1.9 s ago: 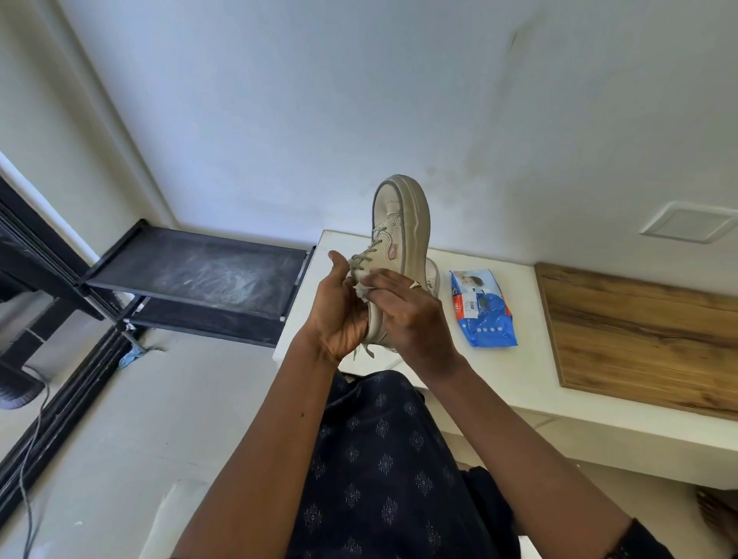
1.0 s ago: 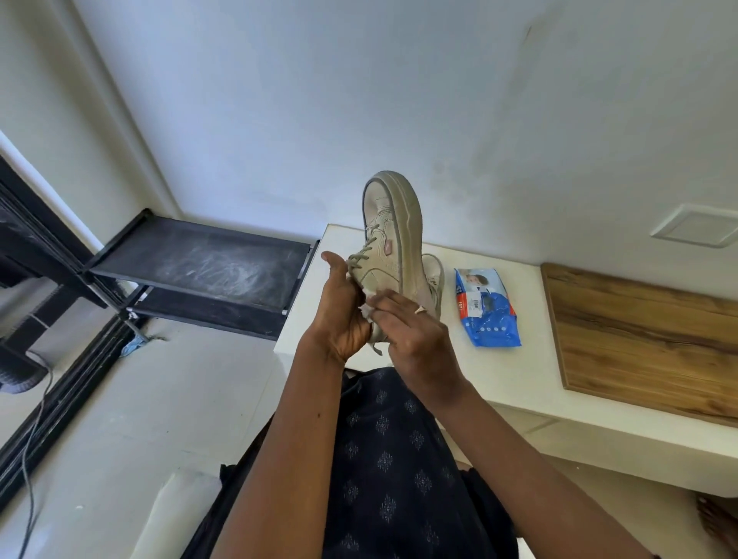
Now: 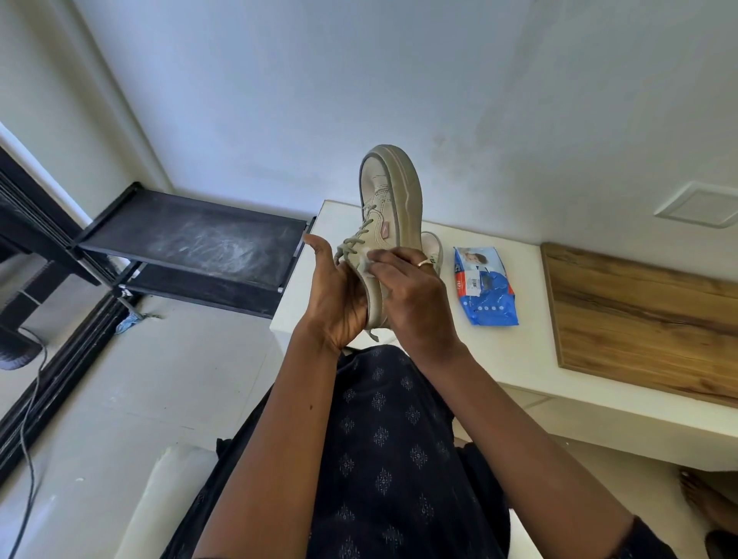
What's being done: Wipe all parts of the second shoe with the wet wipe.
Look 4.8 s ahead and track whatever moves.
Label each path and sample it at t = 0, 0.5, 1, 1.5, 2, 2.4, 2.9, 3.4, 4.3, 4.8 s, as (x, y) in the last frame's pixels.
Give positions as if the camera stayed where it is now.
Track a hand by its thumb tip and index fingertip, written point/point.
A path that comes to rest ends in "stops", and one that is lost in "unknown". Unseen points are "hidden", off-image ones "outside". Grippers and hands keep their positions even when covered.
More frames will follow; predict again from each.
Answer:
beige lace-up sneaker: (387, 229) (389, 226) (380, 232) (373, 233) (363, 236) (355, 236) (354, 242) (377, 240) (389, 241) (395, 239)
crumpled white wet wipe: (366, 263) (353, 259) (358, 285) (369, 278) (362, 274) (356, 285) (355, 306) (354, 267) (349, 270) (369, 263)
left hand: (311, 228)/(392, 241) (315, 227)/(392, 241) (308, 227)/(380, 236) (300, 229)/(377, 239) (291, 229)/(369, 238) (283, 231)/(361, 235) (281, 238)/(356, 242) (305, 236)/(379, 245) (319, 230)/(389, 244) (328, 232)/(405, 248)
right hand: (378, 270)/(370, 259) (371, 275)/(361, 258) (374, 298)/(360, 283) (393, 302)/(374, 276) (385, 291)/(367, 274) (381, 293)/(359, 283) (387, 326)/(361, 306) (369, 286)/(354, 272) (367, 278)/(352, 267) (394, 270)/(376, 254)

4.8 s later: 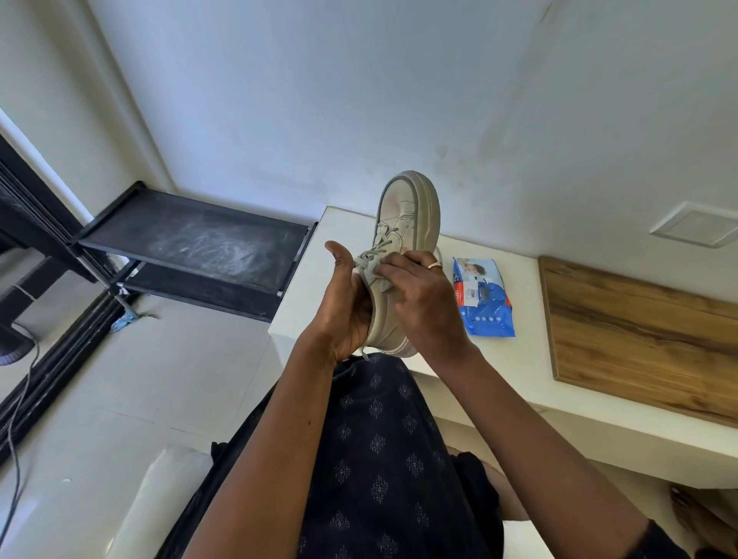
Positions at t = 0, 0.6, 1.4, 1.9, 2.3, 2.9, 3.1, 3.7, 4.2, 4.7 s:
beige lace-up sneaker: (399, 248) (404, 248) (399, 261) (393, 262) (399, 271) (396, 252) (398, 244) (398, 258) (389, 258) (393, 256)
crumpled white wet wipe: (372, 271) (389, 261) (409, 257) (402, 263) (407, 252) (381, 278) (390, 258) (392, 254) (376, 298) (373, 285)
left hand: (334, 238)/(408, 257) (341, 237)/(410, 256) (337, 238)/(405, 254) (329, 237)/(404, 258) (335, 242)/(405, 264) (334, 237)/(403, 256) (334, 237)/(401, 255) (332, 239)/(406, 262) (315, 241)/(394, 256) (319, 240)/(395, 257)
right hand: (398, 279)/(379, 261) (407, 277)/(391, 257) (420, 275)/(410, 249) (412, 280)/(402, 256) (425, 271)/(411, 256) (398, 286)/(378, 267) (396, 269)/(384, 263) (398, 271)/(390, 259) (396, 314)/(374, 299) (383, 288)/(372, 285)

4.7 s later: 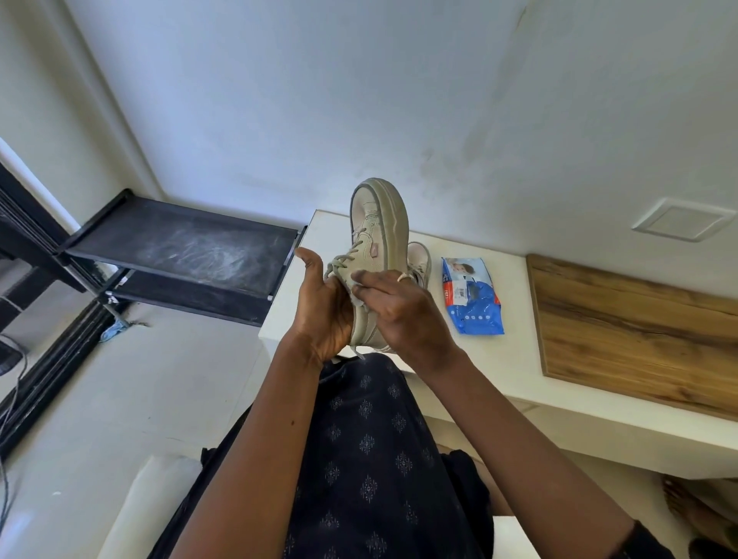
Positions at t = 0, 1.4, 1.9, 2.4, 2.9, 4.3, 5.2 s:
beige lace-up sneaker: (376, 256) (386, 254) (387, 247) (399, 237) (394, 252) (390, 232) (396, 239)
crumpled white wet wipe: (356, 285) (369, 277) (361, 258) (383, 244) (390, 230) (376, 253) (394, 249)
left hand: (302, 242)/(379, 258) (314, 244)/(392, 262) (314, 235)/(391, 255) (330, 222)/(405, 243) (336, 222)/(407, 243) (326, 222)/(398, 238) (334, 225)/(406, 244)
right hand: (365, 288)/(356, 285) (379, 287)/(369, 278) (374, 271)/(362, 263) (395, 252)/(380, 246) (403, 251)/(393, 242) (387, 266)/(373, 253) (407, 257)/(388, 249)

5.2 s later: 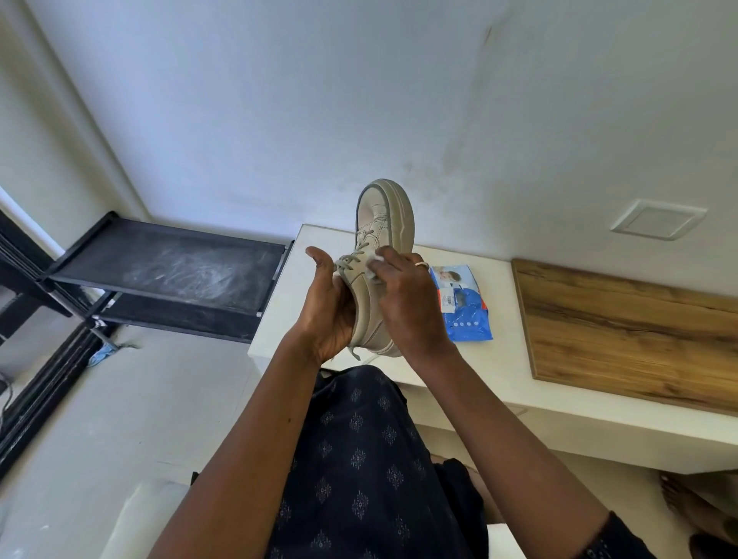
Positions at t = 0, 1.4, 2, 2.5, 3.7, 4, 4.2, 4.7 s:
beige lace-up sneaker: (376, 254) (368, 255) (365, 252) (365, 257) (355, 260) (351, 266) stops
crumpled white wet wipe: (374, 264) (365, 272) (350, 277) (346, 298) (347, 288) (336, 323) (345, 292) (337, 316)
left hand: (314, 243)/(387, 258) (321, 250)/(379, 258) (314, 248)/(384, 255) (309, 243)/(387, 253) (298, 245)/(369, 259) (287, 245)/(358, 255) (291, 247)/(366, 260) (289, 251)/(363, 261)
right hand: (386, 272)/(369, 264) (370, 288)/(366, 266) (364, 285)/(353, 276) (357, 303)/(350, 289) (364, 304)/(347, 289) (355, 322)/(342, 317) (362, 295)/(352, 292) (362, 312)/(348, 308)

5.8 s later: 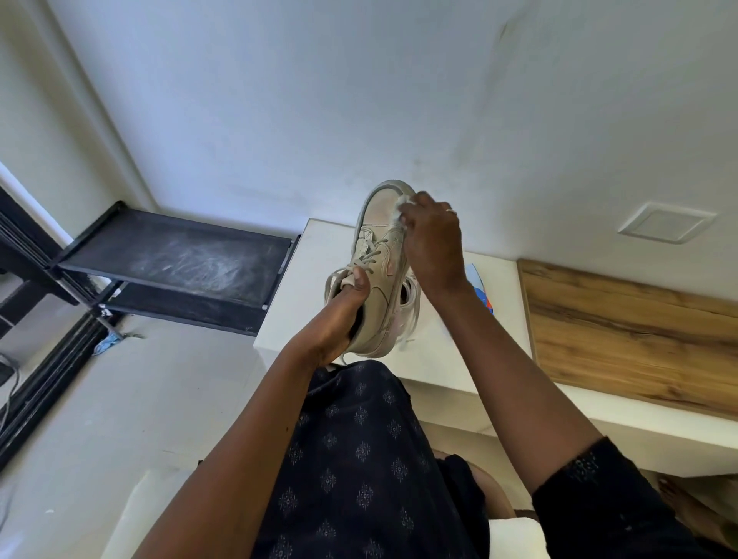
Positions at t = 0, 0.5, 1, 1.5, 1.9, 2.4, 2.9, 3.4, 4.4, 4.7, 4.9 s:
beige lace-up sneaker: (379, 267) (377, 263) (383, 278) (381, 282) (372, 276) (372, 273) (355, 262) (360, 272) (355, 267) (355, 268) (365, 278)
crumpled white wet wipe: (400, 211) (400, 217) (403, 203) (402, 210) (382, 253) (383, 230) (365, 288) (368, 253) (363, 281) (352, 310) (362, 270)
left hand: (365, 263)/(399, 269) (346, 253)/(382, 262) (348, 259)/(386, 272) (335, 255)/(383, 271) (326, 255)/(376, 264) (329, 257)/(377, 265) (306, 256)/(365, 262) (312, 259)/(368, 264) (303, 259)/(365, 265) (306, 262)/(373, 271) (314, 263)/(370, 268)
right hand: (408, 222)/(399, 212) (412, 224)/(399, 210) (420, 213)/(403, 205) (417, 225)/(408, 210) (396, 266)/(385, 245) (397, 244)/(388, 218) (375, 305)/(365, 282) (381, 261)/(367, 248) (380, 297)/(364, 276) (372, 306)/(356, 303) (375, 278)/(364, 266)

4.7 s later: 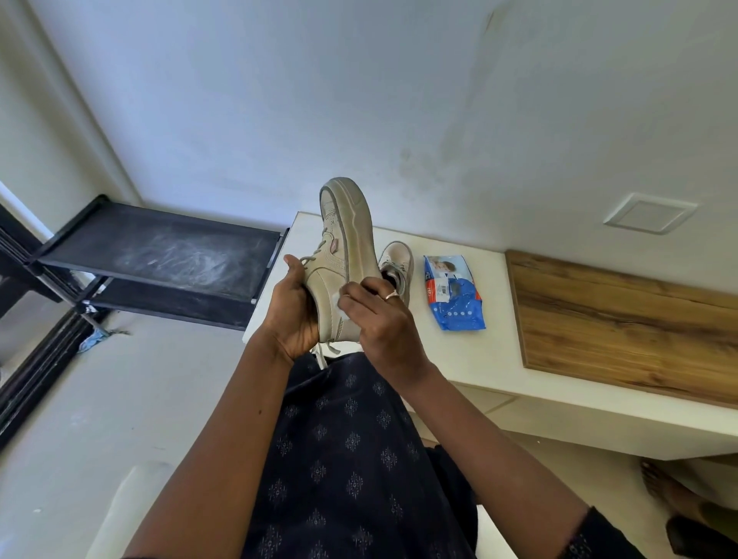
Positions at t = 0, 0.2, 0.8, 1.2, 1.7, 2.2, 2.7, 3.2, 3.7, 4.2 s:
beige lace-up sneaker: (343, 259) (353, 269) (360, 274) (370, 277) (359, 276) (369, 278) (362, 281) (351, 281) (357, 280) (359, 280)
crumpled white wet wipe: (340, 301) (350, 261) (366, 244) (387, 187) (369, 232) (385, 185) (367, 199) (358, 252) (371, 204) (371, 191)
left hand: (293, 253)/(360, 261) (301, 254)/(357, 259) (346, 270)/(374, 271) (354, 285)/(373, 282) (349, 278)/(369, 273) (357, 287)/(374, 282) (347, 288)/(367, 285) (337, 284)/(356, 275) (344, 289)/(362, 283) (343, 284)/(362, 281)
right hand: (360, 296)/(344, 294) (363, 269)/(352, 256) (384, 247)/(369, 236) (404, 188)/(388, 177) (382, 237)/(367, 230) (399, 183)/(387, 181) (390, 213)/(369, 203) (367, 259)/(357, 254) (389, 207)/(379, 204) (394, 196)/(374, 191)

